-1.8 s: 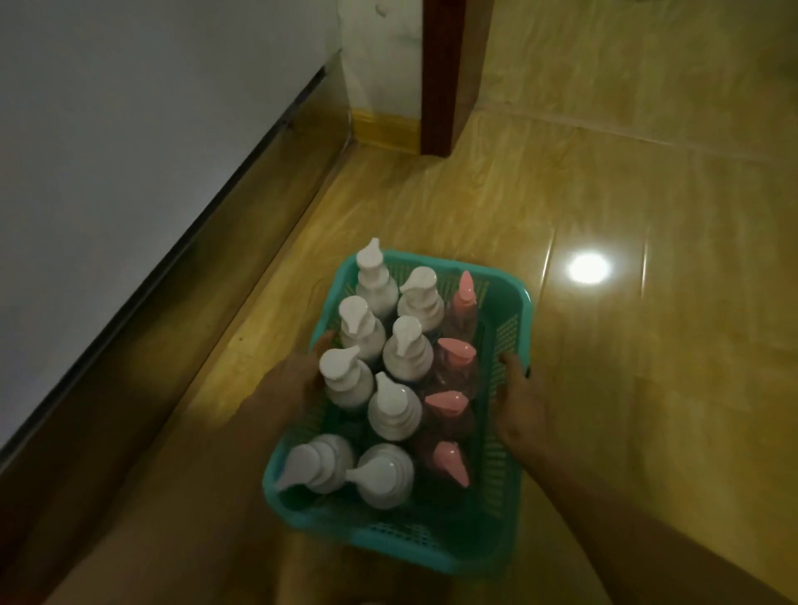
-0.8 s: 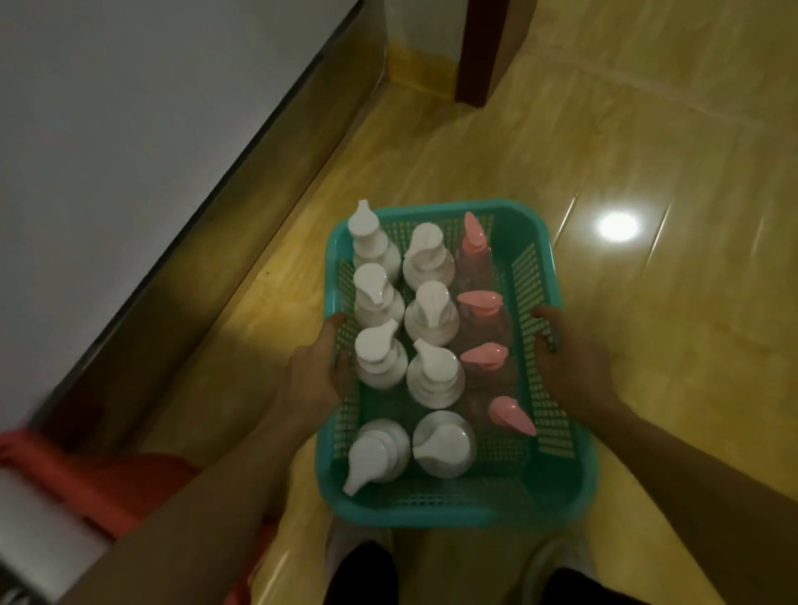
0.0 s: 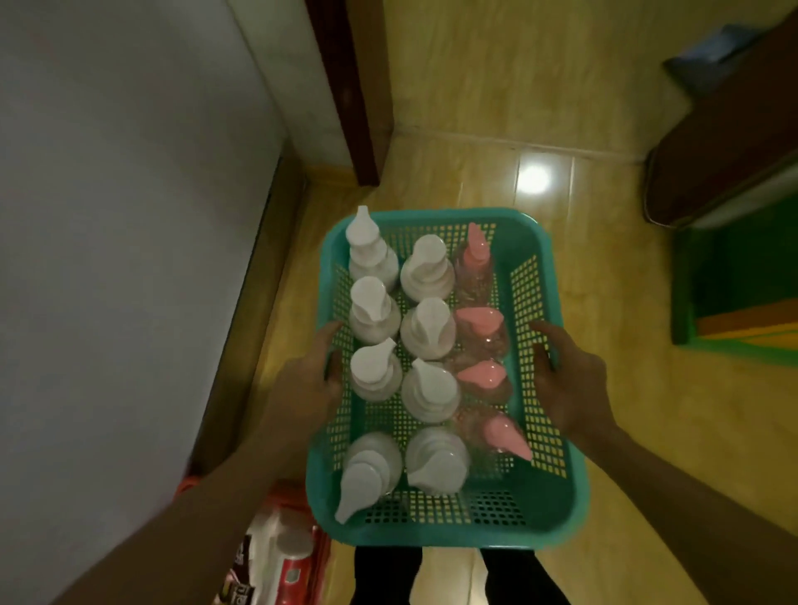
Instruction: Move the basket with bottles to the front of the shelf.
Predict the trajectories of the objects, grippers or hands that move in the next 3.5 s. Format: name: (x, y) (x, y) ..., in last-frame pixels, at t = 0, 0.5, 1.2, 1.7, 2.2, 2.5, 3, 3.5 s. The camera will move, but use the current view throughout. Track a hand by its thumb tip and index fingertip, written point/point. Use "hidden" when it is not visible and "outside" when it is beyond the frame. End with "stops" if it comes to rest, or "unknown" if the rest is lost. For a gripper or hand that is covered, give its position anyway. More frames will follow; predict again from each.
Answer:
teal plastic basket: (443, 378) (514, 409) outside outside outside outside outside outside
left hand: (336, 358)/(341, 319) (443, 331)/(457, 296) outside outside outside outside outside outside
right hand: (542, 350)/(532, 323) (655, 437)/(656, 403) outside outside outside outside outside outside

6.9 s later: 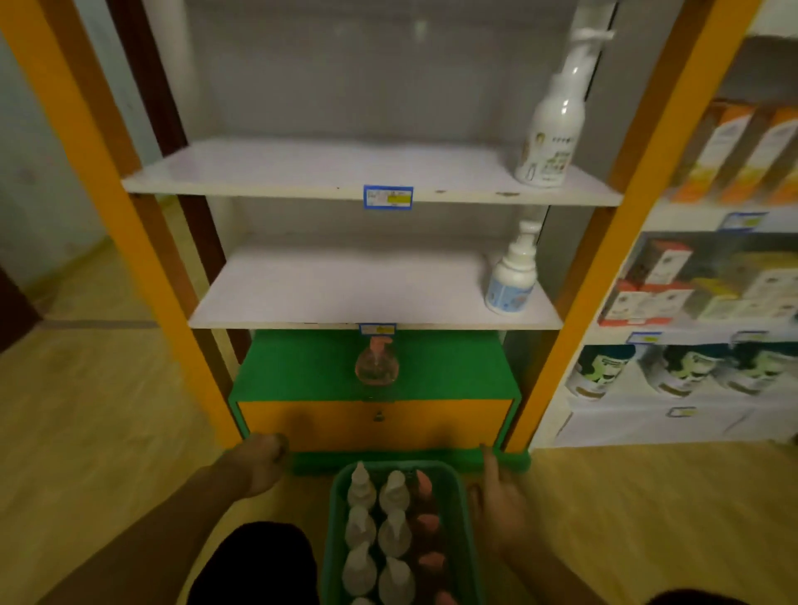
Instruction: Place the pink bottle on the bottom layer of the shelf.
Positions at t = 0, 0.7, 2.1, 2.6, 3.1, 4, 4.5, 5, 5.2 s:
pink pump bottle: (430, 568) (430, 568) (430, 568) (437, 537) (442, 512) (447, 439) (416, 414) (384, 432) (352, 426)
pink pump bottle: (441, 599) (441, 599) hidden hidden (449, 589) (386, 463) (365, 440) (330, 453) (304, 454)

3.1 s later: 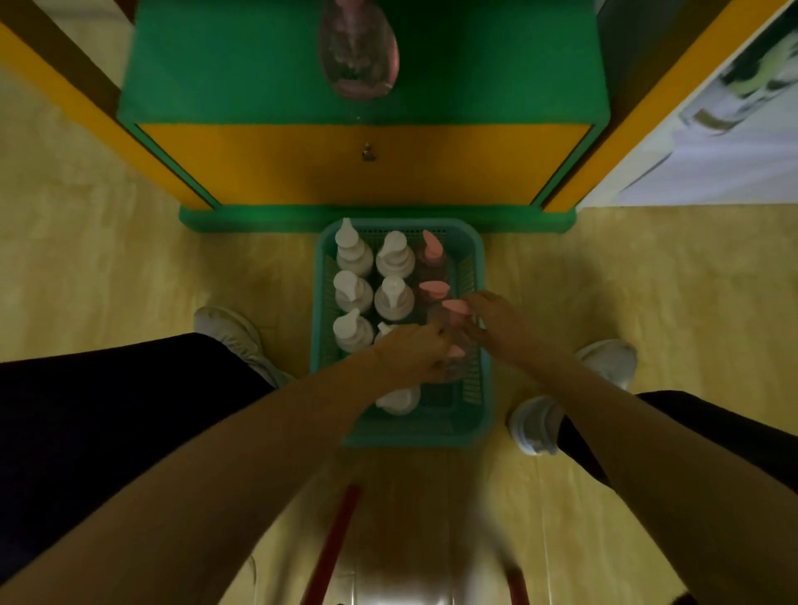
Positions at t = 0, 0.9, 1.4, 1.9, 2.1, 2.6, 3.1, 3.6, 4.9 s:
pink pump bottle: (451, 314) (516, 142) (459, 149) (396, 178) (342, 164) (206, 63) (149, 52) stops
pink pump bottle: (451, 359) (335, 222) (314, 180) (252, 203) (204, 203) (166, 207) (119, 178) (139, 148) (301, 123)
left hand: (458, 362)/(451, 332) (282, 77)/(291, 78) (299, 25)/(331, 83) (228, 58)/(240, 144) (162, 71)/(167, 145) (107, 87)/(131, 139) (42, 59)/(84, 99) outside/(108, 58) outside
right hand: (457, 322)/(463, 311) outside outside/(447, 72) (391, 43)/(390, 101) (320, 80)/(340, 88) (159, 14)/outside outside (137, 12)/outside (281, 113)/(285, 64)

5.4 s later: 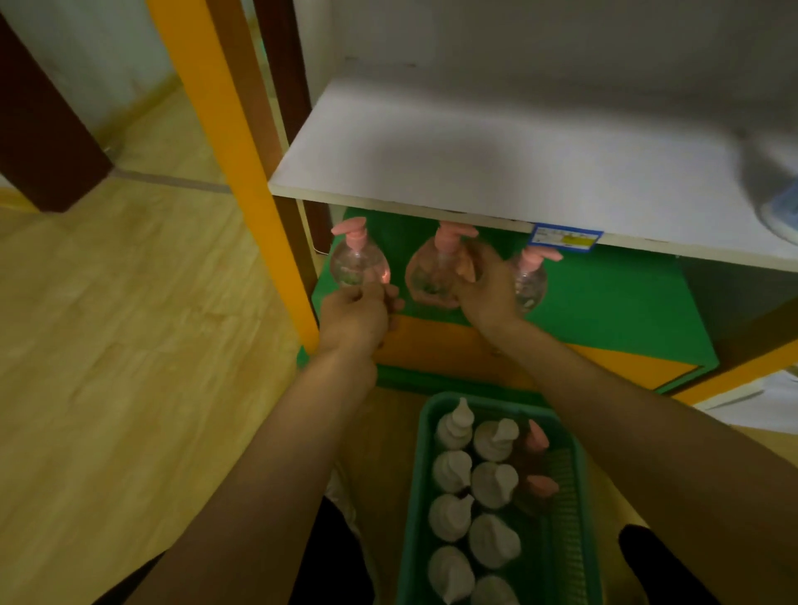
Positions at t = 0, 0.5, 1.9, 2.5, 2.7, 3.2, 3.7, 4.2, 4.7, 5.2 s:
pink pump bottle: (532, 443) (532, 443) (532, 443) (532, 441) (536, 442) (589, 445) (687, 452) (669, 430) (682, 377) (617, 303)
pink pump bottle: (537, 493) (537, 493) (537, 493) (541, 489) (547, 493) (568, 502) (599, 508) (571, 408) (560, 431) (547, 396)
left hand: (372, 272)/(395, 286) (393, 276)/(418, 300) (553, 476)/(546, 452) (534, 487)/(532, 473) (541, 480)/(533, 474) (579, 501)/(563, 488) (615, 453)/(609, 431) (584, 318)/(577, 330) (584, 347)/(571, 357) (564, 321)/(549, 336)
right hand: (445, 271)/(455, 247) (444, 283)/(450, 258) (578, 436)/(585, 425) (525, 445)/(535, 442) (530, 436)/(537, 448) (598, 433)/(591, 429) (752, 392)/(709, 380) (694, 376)/(637, 381) (668, 359)/(689, 331) (608, 309)/(629, 272)

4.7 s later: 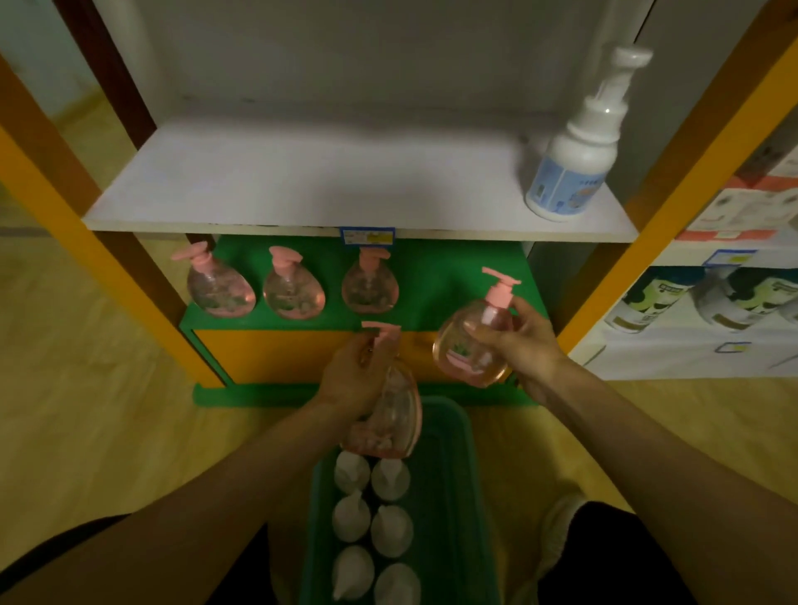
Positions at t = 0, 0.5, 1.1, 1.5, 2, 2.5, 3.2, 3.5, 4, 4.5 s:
pink pump bottle: (478, 339) (448, 288) (438, 287) stops
pink pump bottle: (385, 405) (381, 377) (382, 383) (395, 373) (441, 368) (473, 382) (525, 307) (519, 294) (498, 292) (496, 289)
left hand: (393, 328)/(395, 339) (384, 308)/(383, 324) (382, 313)/(385, 333) (398, 305)/(404, 319) (447, 298)/(445, 314) (507, 312)/(489, 332) (429, 337)/(433, 339) (426, 339)/(432, 343) (421, 339)/(424, 342) (385, 362)/(389, 368)
right hand: (464, 326)/(482, 300) (441, 294)/(454, 260) (448, 279)/(444, 267) (438, 297)/(470, 266) (464, 349)/(446, 345) (479, 378)/(471, 361) (525, 313)/(538, 297) (518, 305)/(534, 285) (509, 307)/(524, 278) (514, 324)/(528, 313)

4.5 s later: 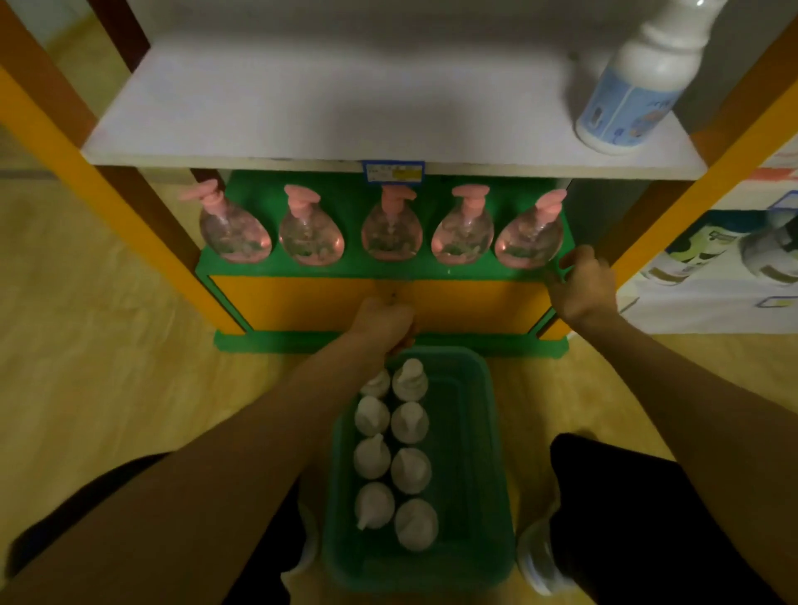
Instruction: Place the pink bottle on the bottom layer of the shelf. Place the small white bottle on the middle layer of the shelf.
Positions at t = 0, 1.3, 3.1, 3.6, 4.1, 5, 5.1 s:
small white pump bottle with blue label: (410, 380) (406, 379) (567, 333) (558, 315) (548, 296) (560, 118) (566, 75)
small white pump bottle with blue label: (409, 422) (411, 420) (411, 365) (417, 350) (425, 329) (426, 282) (428, 273)
left hand: (410, 313)/(414, 318) (407, 414)/(419, 393) (381, 262)/(403, 298) unknown
right hand: (548, 274)/(563, 263) (407, 386)/(407, 358) (567, 250)/(552, 290) unknown

